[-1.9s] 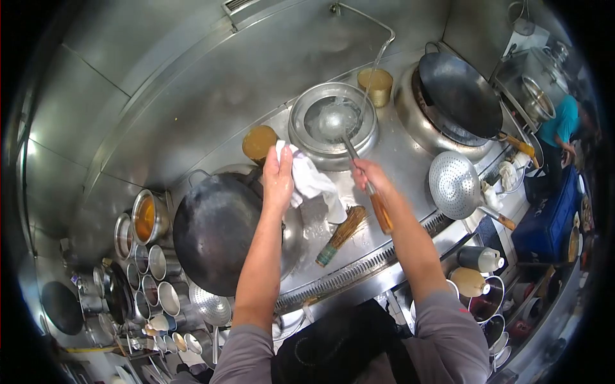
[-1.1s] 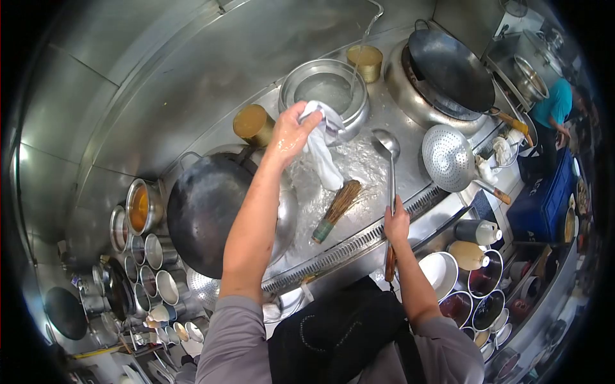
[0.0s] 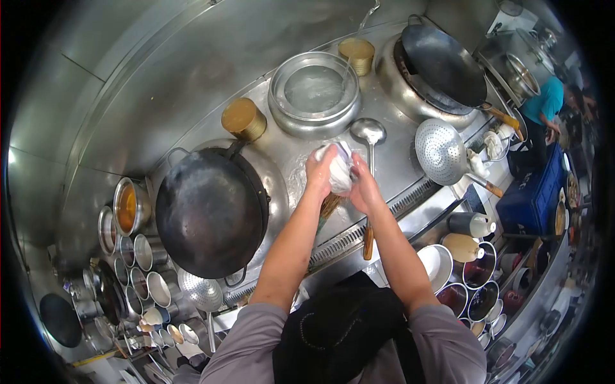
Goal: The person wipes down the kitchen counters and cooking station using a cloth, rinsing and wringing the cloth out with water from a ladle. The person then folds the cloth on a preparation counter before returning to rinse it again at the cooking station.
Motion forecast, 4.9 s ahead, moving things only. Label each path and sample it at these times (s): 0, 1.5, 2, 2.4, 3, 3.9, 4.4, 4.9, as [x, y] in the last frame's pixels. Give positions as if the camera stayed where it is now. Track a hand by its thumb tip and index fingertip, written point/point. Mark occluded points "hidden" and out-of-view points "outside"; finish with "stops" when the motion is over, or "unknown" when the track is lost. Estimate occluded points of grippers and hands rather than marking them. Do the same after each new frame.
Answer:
white cloth: [339, 168] [330, 153] [351, 193] [355, 192] [355, 180] [355, 162] [338, 173] [327, 181]
left hand: [334, 145]/[333, 145] [339, 150]/[332, 130] [345, 140]/[352, 127] [373, 139]/[377, 129] [338, 127]/[337, 127] [356, 108]/[362, 103] [324, 39]/[328, 37] [300, 106]/[300, 106]
right hand: [353, 160]/[342, 158] [325, 178]/[338, 161] [370, 168]/[330, 166] [348, 206]/[341, 197] [317, 173]/[332, 154] [335, 186]/[332, 176] [307, 119]/[317, 90] [305, 148]/[321, 136]

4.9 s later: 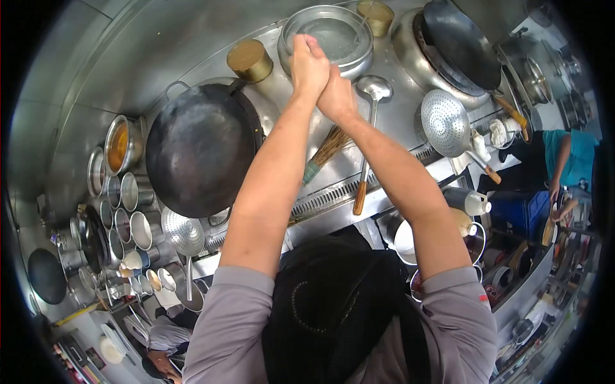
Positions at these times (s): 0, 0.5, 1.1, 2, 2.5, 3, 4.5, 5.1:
white cloth: [331, 112] [320, 121] [311, 326] outside outside outside [306, 374] [337, 374]
left hand: [313, 40]/[313, 41] [323, 88]/[313, 81] [305, 320]/[304, 310] outside outside outside [295, 379]/[294, 374] [319, 376]/[317, 372]
right hand: [312, 82]/[329, 74] [308, 139]/[329, 108] [322, 338]/[330, 330] outside outside outside [263, 352]/[261, 345] [277, 359]/[276, 353]

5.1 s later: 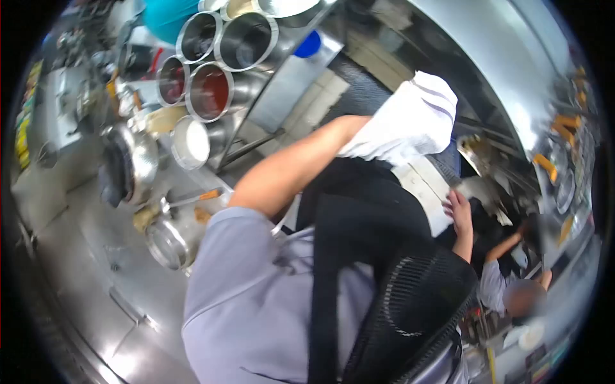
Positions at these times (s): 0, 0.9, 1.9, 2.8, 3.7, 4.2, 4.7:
white cloth: [408, 120] [350, 176] hidden [351, 139] [342, 110] [333, 87] [427, 101]
left hand: [408, 165]/[418, 156] [349, 196]/[355, 187] [355, 193]/[344, 190] [361, 146]/[347, 132] [346, 149]/[349, 153] [360, 99]/[364, 102] [419, 114]/[419, 98]
right hand: [452, 192]/[449, 189] [440, 209]/[440, 207] [389, 166]/[390, 165] [364, 196]/[358, 195] [397, 178]/[395, 175] [414, 109]/[414, 115] [445, 95]/[431, 91]

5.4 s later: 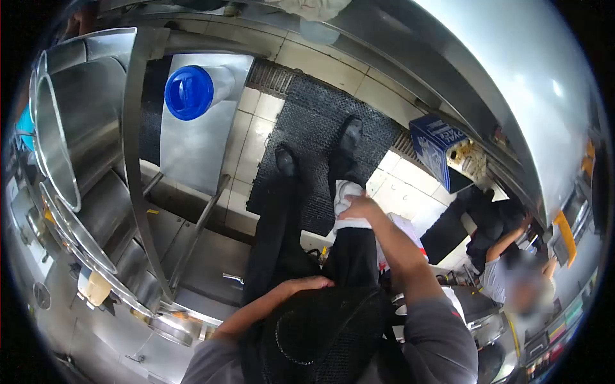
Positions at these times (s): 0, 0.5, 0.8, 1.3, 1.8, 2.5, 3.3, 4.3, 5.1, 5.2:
white cloth: [350, 204] [382, 232] [384, 202] [385, 155] [373, 123] [315, 98] [287, 159] [281, 194] outside outside
left hand: [323, 296]/[333, 287] [319, 273]/[324, 271] [322, 264]/[324, 257] [279, 207]/[256, 176] [270, 156]/[247, 135] [263, 94]/[281, 90] [296, 162]/[278, 168] [289, 195]/[285, 196] outside/[228, 383] outside
right hand: [338, 217]/[348, 194] [369, 204]/[373, 198] [388, 219]/[378, 218] [386, 165]/[379, 171] [345, 123]/[352, 126] [307, 104]/[315, 96] [389, 58]/[394, 46] [396, 62]/[400, 55] outside/[206, 374] outside

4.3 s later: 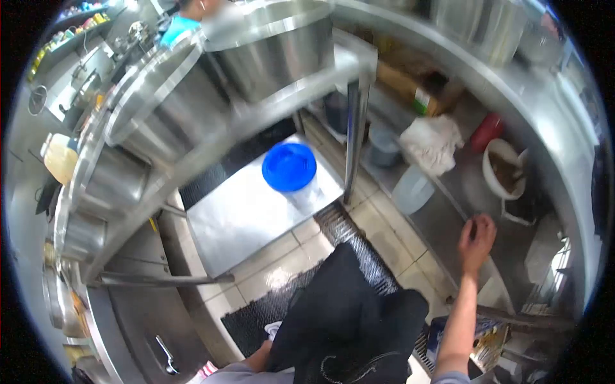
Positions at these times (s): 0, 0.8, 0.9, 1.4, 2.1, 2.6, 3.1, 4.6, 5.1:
white cloth: [273, 330] hidden hidden hidden hidden hidden [59, 313] hidden hidden
steel ladle with wooden handle: hidden [72, 278] [72, 278] [72, 278] [47, 265] [44, 285] hidden [57, 254] [65, 265]

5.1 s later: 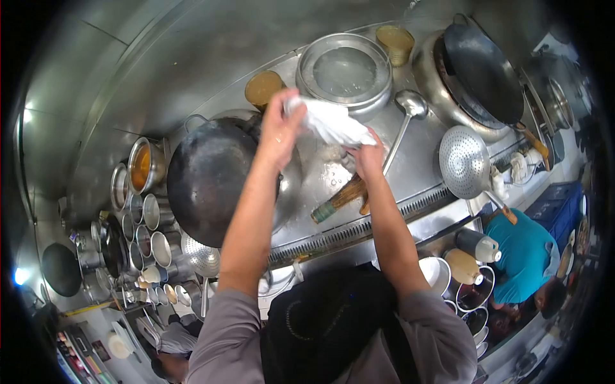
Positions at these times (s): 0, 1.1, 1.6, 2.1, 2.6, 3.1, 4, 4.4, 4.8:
white cloth: [332, 123] [352, 151] [331, 152] [332, 152] [345, 169] [339, 160] [330, 148] [325, 152] [320, 177]
left hand: [305, 106]/[297, 92] [343, 131]/[336, 127] [335, 131]/[332, 103] [329, 124]/[329, 117] [350, 149]/[351, 128] [341, 131]/[342, 127] [333, 126]/[334, 121] [319, 124]/[320, 125] [323, 156]/[317, 148]
right hand: [354, 137]/[353, 124] [347, 128]/[340, 137] [320, 159]/[323, 152] [319, 166]/[331, 135] [355, 211]/[337, 196] [330, 162]/[337, 152] [315, 163]/[322, 147] [320, 160]/[330, 147] [317, 194]/[333, 179]

